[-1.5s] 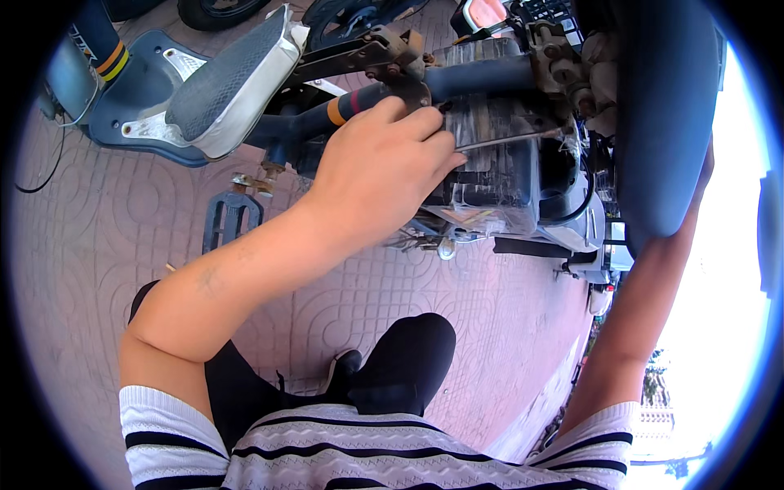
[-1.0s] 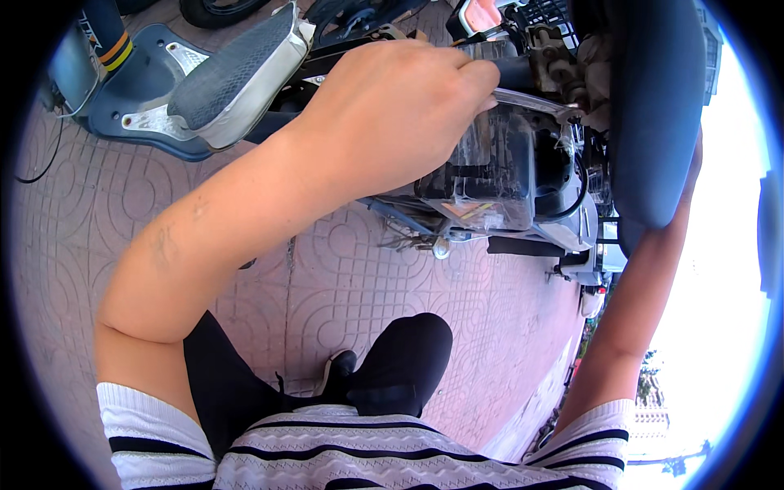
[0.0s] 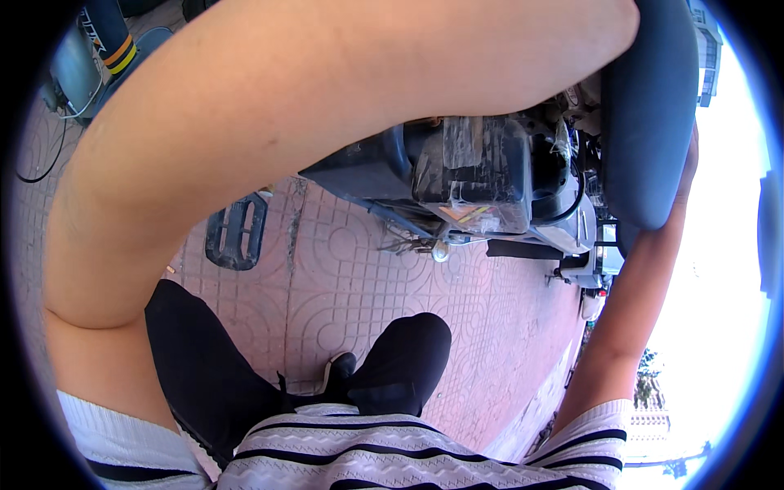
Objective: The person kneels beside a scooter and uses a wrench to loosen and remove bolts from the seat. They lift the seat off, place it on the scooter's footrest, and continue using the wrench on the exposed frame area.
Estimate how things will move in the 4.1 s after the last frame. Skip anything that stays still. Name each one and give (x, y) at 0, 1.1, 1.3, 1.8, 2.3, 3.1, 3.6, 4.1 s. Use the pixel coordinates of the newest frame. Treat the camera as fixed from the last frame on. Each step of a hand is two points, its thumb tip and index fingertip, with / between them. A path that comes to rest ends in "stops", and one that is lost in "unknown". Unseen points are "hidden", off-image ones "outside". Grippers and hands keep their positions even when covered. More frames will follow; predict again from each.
large silver open-end wrench: hidden (513, 150) (516, 157) (534, 171) (503, 157) (524, 88) (543, 73) (496, 99)
left hand: (579, 48)/(557, 52) (487, 185)/(460, 180) (488, 198)/(466, 184) (519, 218)/(504, 201) (473, 179)/(466, 166) (499, 74)/(482, 64) (526, 56)/(493, 47) (471, 111)/(438, 102)
right hand: (662, 81)/(650, 47) (674, 109)/(656, 71) (678, 101)/(658, 70) (675, 98)/(659, 72) (674, 106)/(658, 77) unknown

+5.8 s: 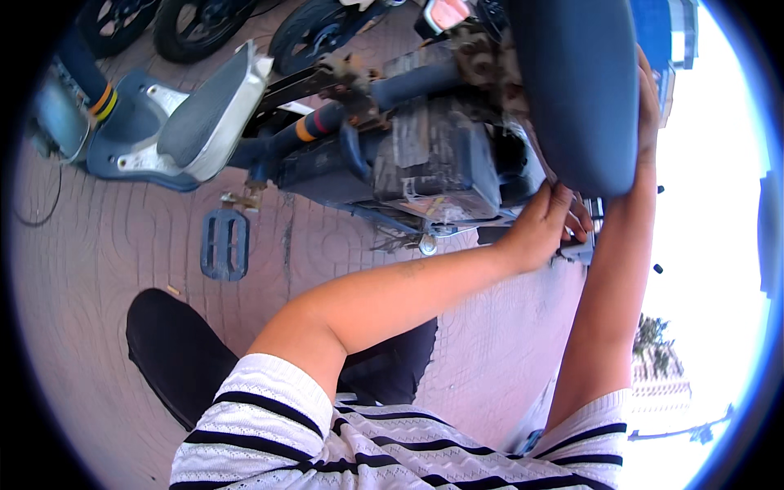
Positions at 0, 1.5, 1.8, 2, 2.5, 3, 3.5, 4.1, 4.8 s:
large silver open-end wrench: (548, 171) (510, 160) (520, 162) (502, 177) (433, 110) (439, 69) (442, 56) (446, 56) (431, 89)
left hand: (566, 176)/(579, 197) (508, 154)/(518, 142) (519, 158)/(523, 142) (519, 212)/(525, 202) (401, 127)/(411, 107) (406, 67)/(408, 53) (419, 44)/(397, 45) (413, 27)/(407, 25) (405, 101)/(382, 97)

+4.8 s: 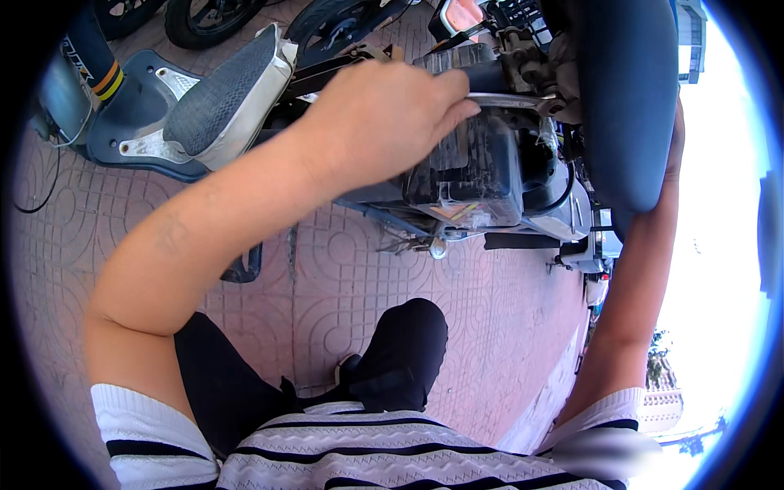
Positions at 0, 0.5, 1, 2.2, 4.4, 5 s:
large silver open-end wrench: (492, 99) (511, 162) (524, 262) (532, 80) (552, 186) hidden
left hand: (466, 107)/(440, 99) (502, 197)/(475, 198) (502, 282)/(495, 285) (509, 51)/(467, 33) (549, 173)/(545, 132) (536, 127)/(533, 77)
right hand: (646, 75)/(630, 57) (657, 80)/(635, 57) (663, 82)/(644, 53) unknown

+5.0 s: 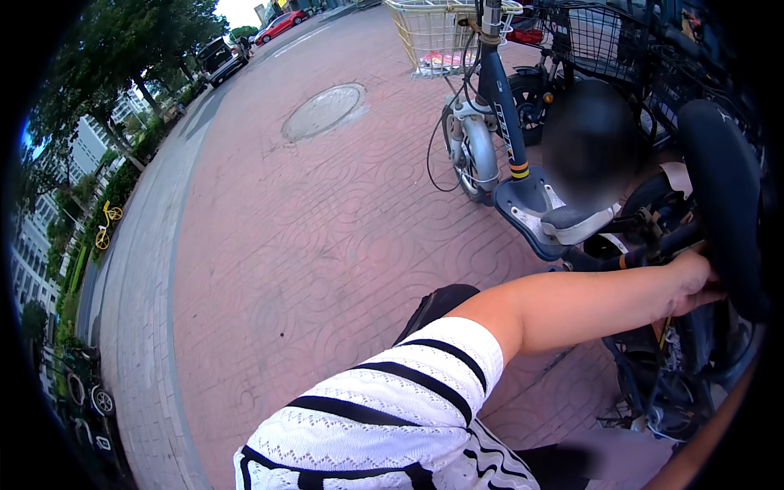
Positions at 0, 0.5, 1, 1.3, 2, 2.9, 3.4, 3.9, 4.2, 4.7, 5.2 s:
left hand: (721, 275)/(729, 239) (719, 269)/(721, 247) (703, 267)/(705, 261) (710, 243)/(704, 255) (707, 235)/(704, 244) (708, 240)/(705, 246) (704, 237)/(703, 248) (709, 242)/(705, 251) stops

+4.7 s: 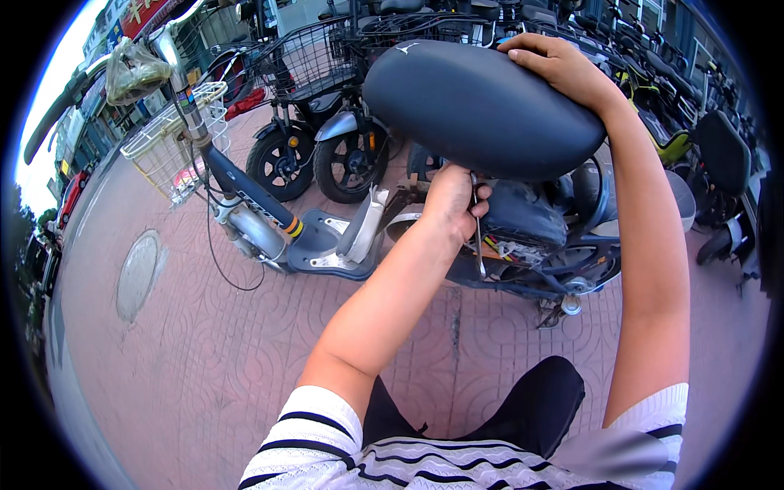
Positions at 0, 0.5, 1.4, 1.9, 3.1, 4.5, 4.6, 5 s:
large silver open-end wrench: (477, 225) (479, 227) (489, 226) (508, 208) hidden hidden hidden hidden
left hand: (475, 152)/(476, 162) (478, 155)/(478, 163) (472, 148)/(475, 158) (468, 136)/(475, 149) (423, 317)/(419, 337) (470, 143)/(473, 150) (469, 142)/(468, 146) (418, 119)/(422, 129)
right hand: (517, 56)/(504, 49) (518, 56)/(505, 50) (516, 57)/(505, 50) (519, 56)/(508, 51) (562, 29)/(553, 25) (543, 129)/(541, 114) (544, 142)/(547, 127) (494, 170)/(524, 149)

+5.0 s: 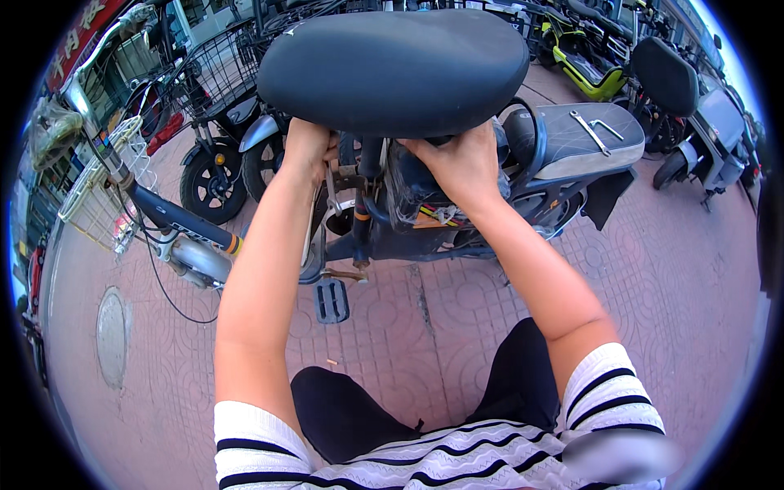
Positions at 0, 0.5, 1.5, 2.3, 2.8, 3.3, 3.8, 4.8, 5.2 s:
large silver open-end wrench: hidden hidden hidden (328, 259) (449, 218) (466, 164) (480, 143) (483, 126) (497, 120)
left hand: (330, 102)/(336, 111) (330, 49)/(348, 58) (324, 45)/(344, 52) (276, 186)/(288, 190) (355, 171)/(368, 176) (394, 143)/(376, 134) stops
right hand: (418, 135)/(446, 106) (428, 122)/(442, 101) (438, 121)/(449, 105) (430, 173)/(459, 137) (477, 229)/(464, 202) (480, 166)/(478, 147) (484, 146)/(480, 131) (491, 146)/(493, 141) (495, 139)/(503, 136)

